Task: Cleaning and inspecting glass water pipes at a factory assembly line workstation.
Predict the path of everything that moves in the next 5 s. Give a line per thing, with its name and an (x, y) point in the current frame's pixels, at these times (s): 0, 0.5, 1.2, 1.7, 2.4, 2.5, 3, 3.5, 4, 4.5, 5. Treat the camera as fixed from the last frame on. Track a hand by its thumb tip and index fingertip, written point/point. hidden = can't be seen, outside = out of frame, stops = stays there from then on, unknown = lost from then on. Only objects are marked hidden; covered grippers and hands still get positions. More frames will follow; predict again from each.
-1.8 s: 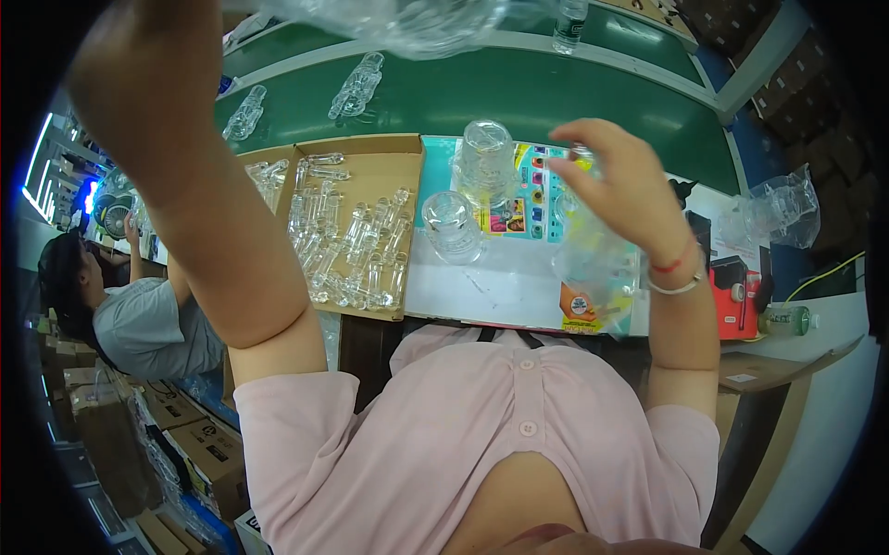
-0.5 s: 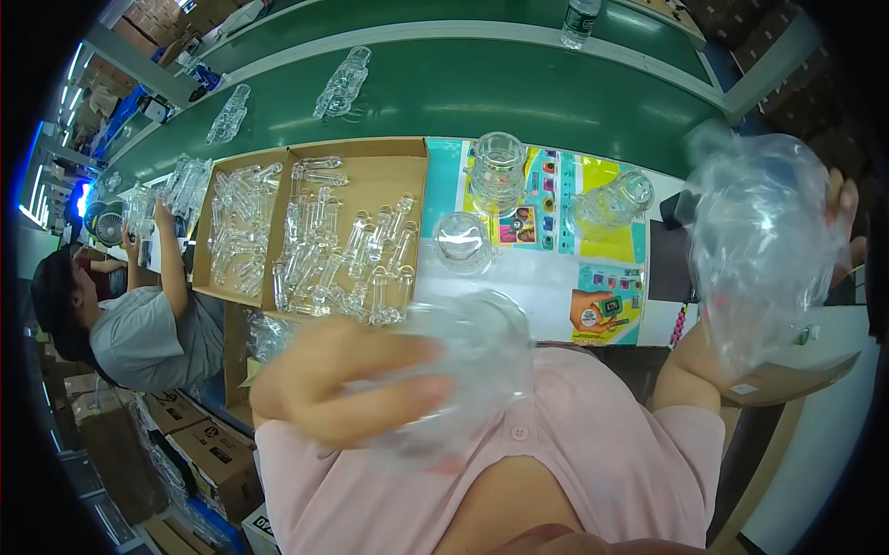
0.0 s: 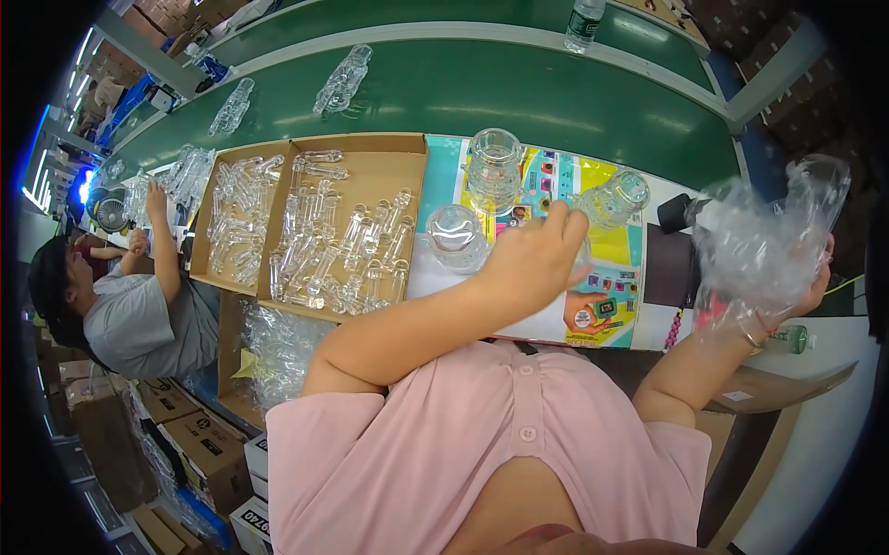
large clear glass body: (567, 253) (566, 287) (559, 249) stops
bunch of clear plastic bags: (764, 243) (735, 267) (738, 259) (727, 263) (742, 211) (710, 170) (145, 260) (283, 377) (288, 359) stops
black glue bottle: (675, 212) (675, 212) (675, 212) (675, 212) (675, 212) (675, 212) (675, 212) (675, 212) (683, 212) (716, 223) (730, 257)
small clear glass stem: hidden hidden hidden hidden hidden hidden hidden hidden hidden (252, 238) (264, 219)
left hand: (584, 274)/(572, 234) (563, 303)/(591, 282) (576, 267)/(576, 224) (559, 237)/(553, 219) outside (763, 135)/(731, 30) (132, 270)/(120, 263) (337, 381)/(326, 375) (273, 321)/(264, 318) (239, 244)/(240, 231) (260, 235)/(247, 218)
right hand: (822, 257)/(822, 231) (812, 268)/(804, 236) (813, 260)/(812, 241) (805, 249)/(805, 239) (833, 238)/(821, 219) (852, 230)/(834, 199) (817, 255)/(820, 229) (704, 217)/(724, 219) (672, 210)/(684, 205) (710, 209)/(718, 205) (727, 245)/(736, 214)

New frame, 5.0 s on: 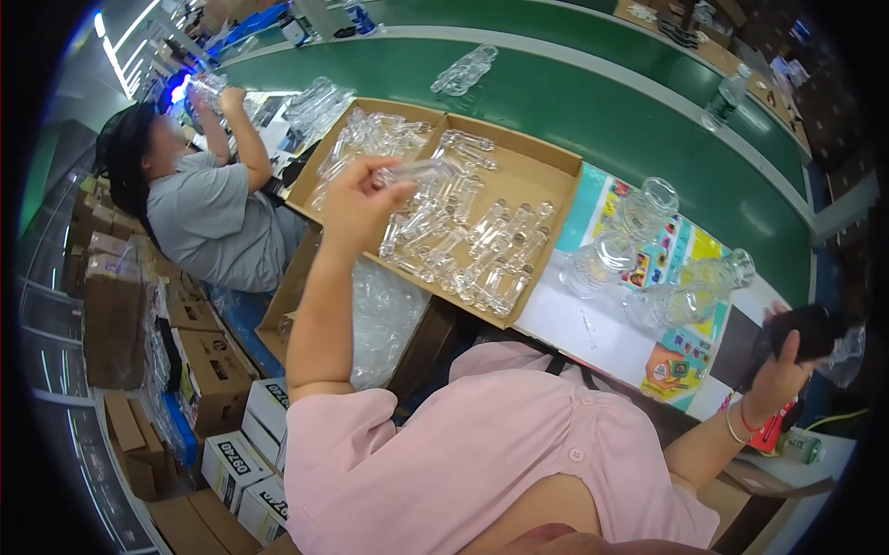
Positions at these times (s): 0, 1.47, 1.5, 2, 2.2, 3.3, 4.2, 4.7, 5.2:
black glue bottle: (806, 333) (778, 354) (778, 355) (775, 361) (777, 359) (755, 420) (747, 418) (771, 381) (790, 338)
small clear glass stem: (414, 173) (687, 305) (687, 306) (689, 306) (689, 307) (659, 320) (654, 317) (654, 319) (617, 329)
left hand: (405, 187)/(395, 166) (659, 332)/(667, 307) (659, 332)/(667, 307) (659, 333)/(670, 308) (656, 332)/(671, 312) (657, 349)/(679, 298) (654, 344)/(659, 296) (651, 344)/(656, 303) (620, 340)/(633, 316)
right hand: (796, 331)/(806, 309) (795, 369)/(790, 316) (795, 370)/(790, 316) (788, 377)/(792, 318) (789, 376)/(795, 319) (723, 463)/(779, 419) (712, 460)/(770, 419) (784, 407)/(791, 351) (814, 345)/(810, 322)

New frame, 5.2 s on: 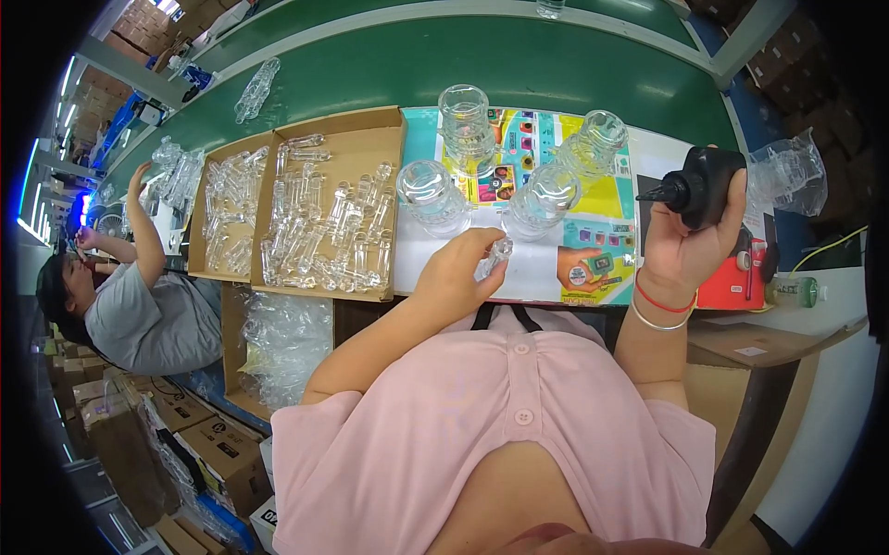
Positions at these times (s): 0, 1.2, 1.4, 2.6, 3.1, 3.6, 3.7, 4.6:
black glue bottle: (702, 187) (697, 179) (698, 180) (690, 239) (666, 291) (679, 254) (679, 258) (676, 326)
small clear glass stem: (496, 255) (468, 246) (468, 246) hidden hidden hidden hidden hidden
small clear glass stem: hidden (346, 206) (340, 204) (530, 201) (531, 205) (532, 211) (529, 212) (523, 242)
left hand: (504, 265)/(502, 235) (356, 209)/(340, 199) (332, 180)/(328, 176) (510, 251)/(480, 208) (507, 255)/(473, 221) (510, 254)/(480, 225) (510, 250)/(485, 224) (512, 269)/(496, 219)
right hand: (745, 184)/(726, 159) (740, 171)/(719, 152) (740, 170)/(718, 152) (746, 241)/(711, 177) (663, 343)/(704, 235) (719, 279)/(688, 179) (719, 285)/(693, 187) (660, 405)/(722, 305)

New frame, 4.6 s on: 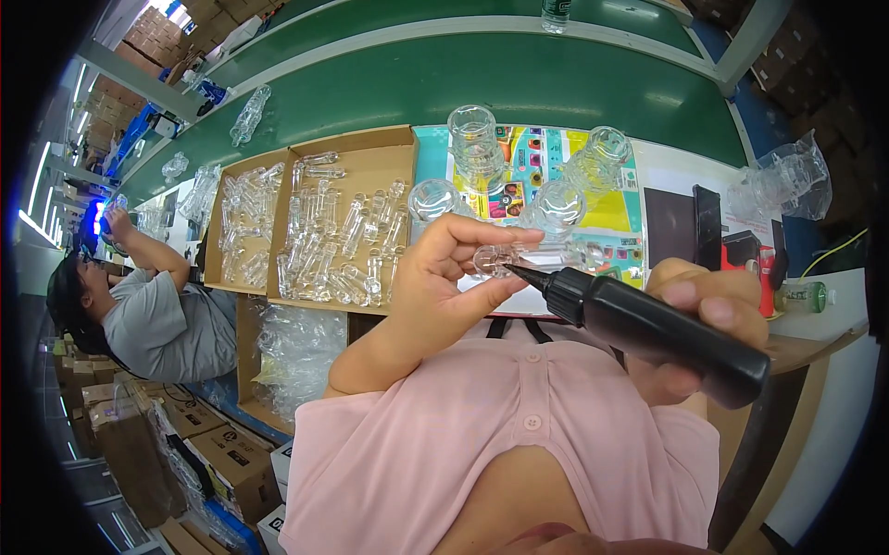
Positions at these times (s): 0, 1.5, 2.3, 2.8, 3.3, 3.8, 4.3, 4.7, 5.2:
large clear glass body: (553, 210) (553, 210) (553, 210) (553, 210) (553, 210) (527, 224) (521, 228) (515, 231) (525, 257)
black glue bottle: (664, 336) (668, 308) (698, 173) (670, 186) stops
small clear glass stem: (528, 258) (527, 244) (494, 254) (508, 266) (643, 239) (654, 253) (608, 270) (595, 276) (587, 312)
left hand: (517, 284)/(502, 237) (519, 271)/(498, 232) (473, 228)/(487, 203) (499, 247)/(504, 231) (560, 251)/(519, 178) (557, 285)/(515, 172) (559, 307)/(506, 165) (549, 292)/(500, 175) (533, 288)/(506, 203)
right hand: (654, 411)/(712, 314) (673, 362)/(723, 267) (683, 167)/(695, 162) (721, 203)/(752, 196) (669, 243)/(673, 178) (685, 256)/(667, 199) (616, 287)/(622, 227) (589, 295)/(609, 244) (646, 272)/(589, 175)

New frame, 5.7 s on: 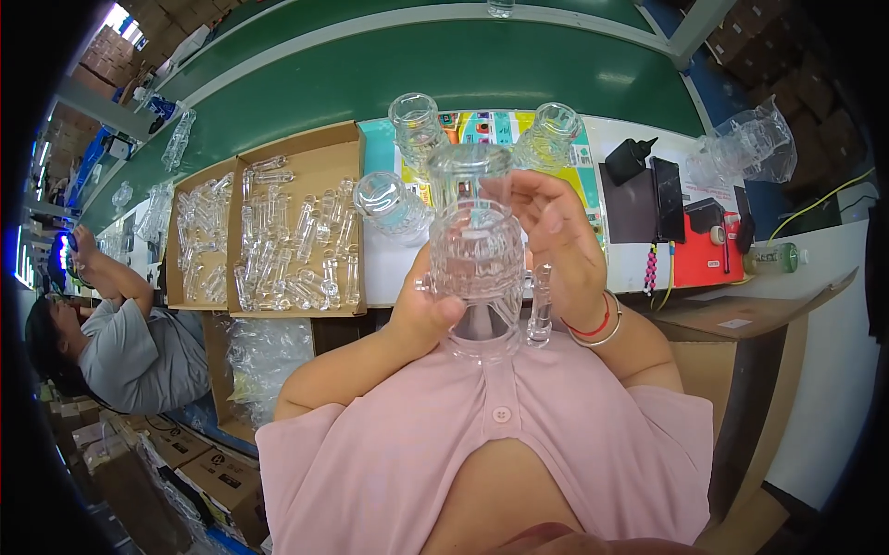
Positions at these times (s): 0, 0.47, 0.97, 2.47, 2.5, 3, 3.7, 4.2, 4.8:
large clear glass body: (476, 250) (540, 336) (441, 225) (308, 224) (291, 225) (262, 246) (373, 208) (403, 205) (404, 210)
small clear glass stem: hidden (429, 241) (429, 241) (429, 241) (429, 241) (447, 229) (501, 223) (508, 223) (508, 233)
small clear glass stem: (540, 301) (532, 293) (523, 283) hidden hidden hidden (347, 268) (369, 266) (366, 271)
left hand: (467, 312)/(467, 222) (479, 386)/(516, 285) (443, 294)/(443, 201) (283, 290)/(295, 196) (259, 286)/(272, 201) (257, 302)/(239, 231) (394, 285)/(346, 186) (433, 278)/(381, 182) (434, 290)/(382, 183)
right hand: (556, 211)/(512, 172) (540, 316)/(491, 265) (517, 161)/(468, 169) (467, 234)/(453, 196) (464, 217)/(461, 192) (444, 238)/(455, 210) (526, 186)/(477, 179) (528, 205)/(498, 192) (514, 242)/(510, 208)

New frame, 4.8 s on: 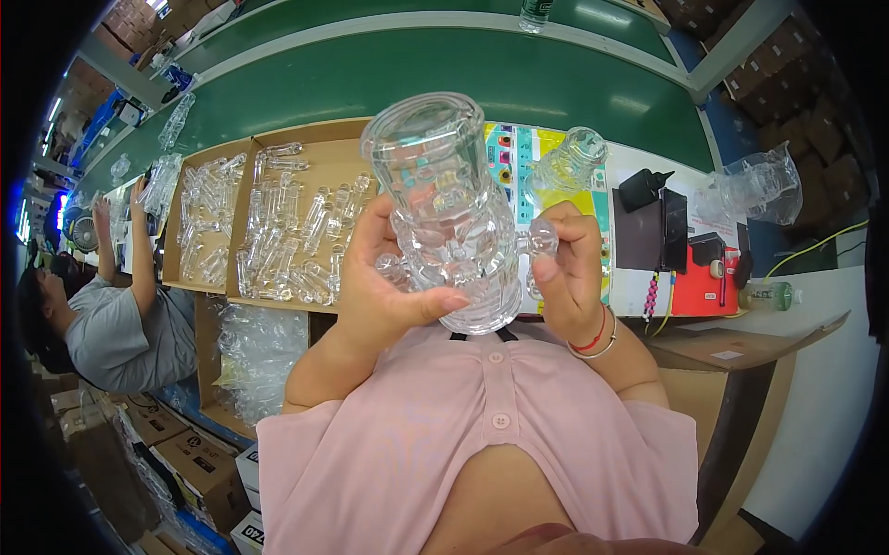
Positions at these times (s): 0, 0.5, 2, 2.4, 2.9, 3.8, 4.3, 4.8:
large clear glass body: (447, 215) (482, 228) (420, 241) (460, 318) (343, 42) (320, 69) stops
black glue bottle: (640, 189) (640, 189) (640, 189) (640, 189) (640, 189) (649, 195) (680, 196) (707, 190)
small clear glass stem: (540, 250) (557, 286) (530, 267) (516, 249) (374, 53) (345, 68) stops
small clear glass stem: (393, 272) (445, 267) (367, 341) (362, 328) (317, 80) (292, 89) stops
small clear glass stem: hidden hidden hidden hidden hidden hidden (207, 221) (237, 169)
left hand: (467, 298)/(418, 184) (476, 305)/(467, 201) (443, 336)/(404, 213) (424, 308)/(381, 205) (355, 43)/(324, 35) (246, 171)/(238, 170) (219, 231)/(216, 217) (231, 182)/(247, 172)
right hand: (545, 259)/(541, 226) (558, 155)/(481, 172) (547, 279)/(525, 234) (537, 269)/(539, 222) (681, 212)/(710, 220) (636, 192)/(647, 193) (667, 189)/(675, 190) (694, 190)/(703, 173)

